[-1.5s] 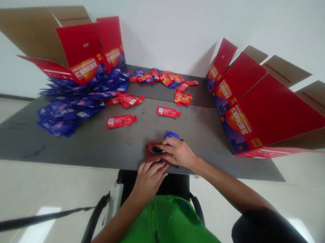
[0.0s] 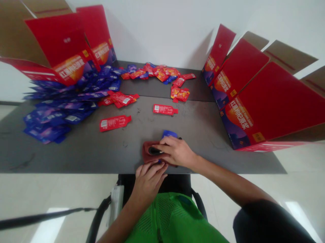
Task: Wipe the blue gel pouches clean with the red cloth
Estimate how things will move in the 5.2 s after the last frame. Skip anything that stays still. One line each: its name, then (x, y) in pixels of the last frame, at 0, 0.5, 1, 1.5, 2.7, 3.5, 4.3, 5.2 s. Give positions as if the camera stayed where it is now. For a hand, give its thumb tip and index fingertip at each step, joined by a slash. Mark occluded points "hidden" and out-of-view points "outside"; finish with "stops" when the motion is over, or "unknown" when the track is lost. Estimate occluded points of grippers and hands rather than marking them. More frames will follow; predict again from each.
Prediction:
dark red cloth: (154, 152) (154, 154) (178, 117) (187, 116) (157, 153) (162, 129) (179, 116) (187, 118)
blue gel pouch: (169, 136) (169, 138) (167, 144) (170, 144) (168, 138) (168, 148) (169, 147) (130, 134)
left hand: (165, 174)/(168, 165) (165, 174)/(168, 166) (170, 172)/(169, 159) (175, 154)/(167, 139) (171, 175)/(174, 166) (171, 174)/(174, 167) (180, 165)/(172, 154) (123, 135)/(125, 135)
right hand: (159, 152)/(154, 144) (161, 154)/(156, 145) (181, 119)/(179, 112) (189, 116)/(187, 111) (164, 152)/(158, 145) (165, 132)/(162, 125) (182, 120)/(180, 113) (189, 117)/(188, 112)

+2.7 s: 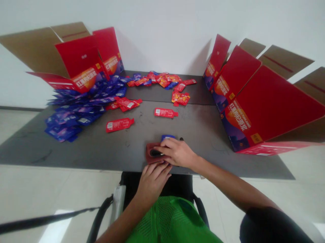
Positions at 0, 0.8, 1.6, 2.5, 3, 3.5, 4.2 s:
dark red cloth: (155, 153) (162, 131) (177, 119) (185, 120) (183, 123) stops
blue gel pouch: (167, 139) (167, 148) (168, 147) (131, 134) (57, 119) (62, 118) (58, 120)
left hand: (169, 174)/(172, 166) (169, 173)/(172, 167) (178, 165)/(171, 155) (125, 135)/(127, 135) (62, 116)/(59, 116) (69, 114)/(59, 114) (71, 115)/(73, 115)
right hand: (162, 152)/(157, 145) (164, 133)/(162, 127) (180, 122)/(178, 115) (187, 119)/(186, 115) (184, 122)/(183, 118) stops

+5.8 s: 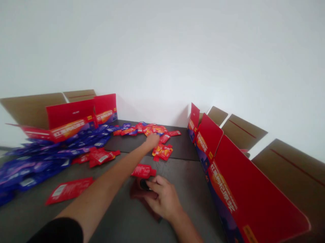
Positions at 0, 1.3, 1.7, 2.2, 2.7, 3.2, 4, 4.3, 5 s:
dark red cloth: (143, 195) (141, 191) (145, 193) (155, 188) (164, 184) (165, 184) (155, 191) outside (124, 208)
blue gel pouch: hidden hidden (162, 130) (160, 193) outside outside outside outside outside
right hand: (145, 197)/(144, 188) (142, 197)/(142, 184) (146, 193)/(144, 183) (161, 181)/(159, 179) (164, 182)/(165, 176) (164, 183)/(166, 175) (156, 192)/(159, 182) outside/(108, 228) (122, 216)/(125, 200)

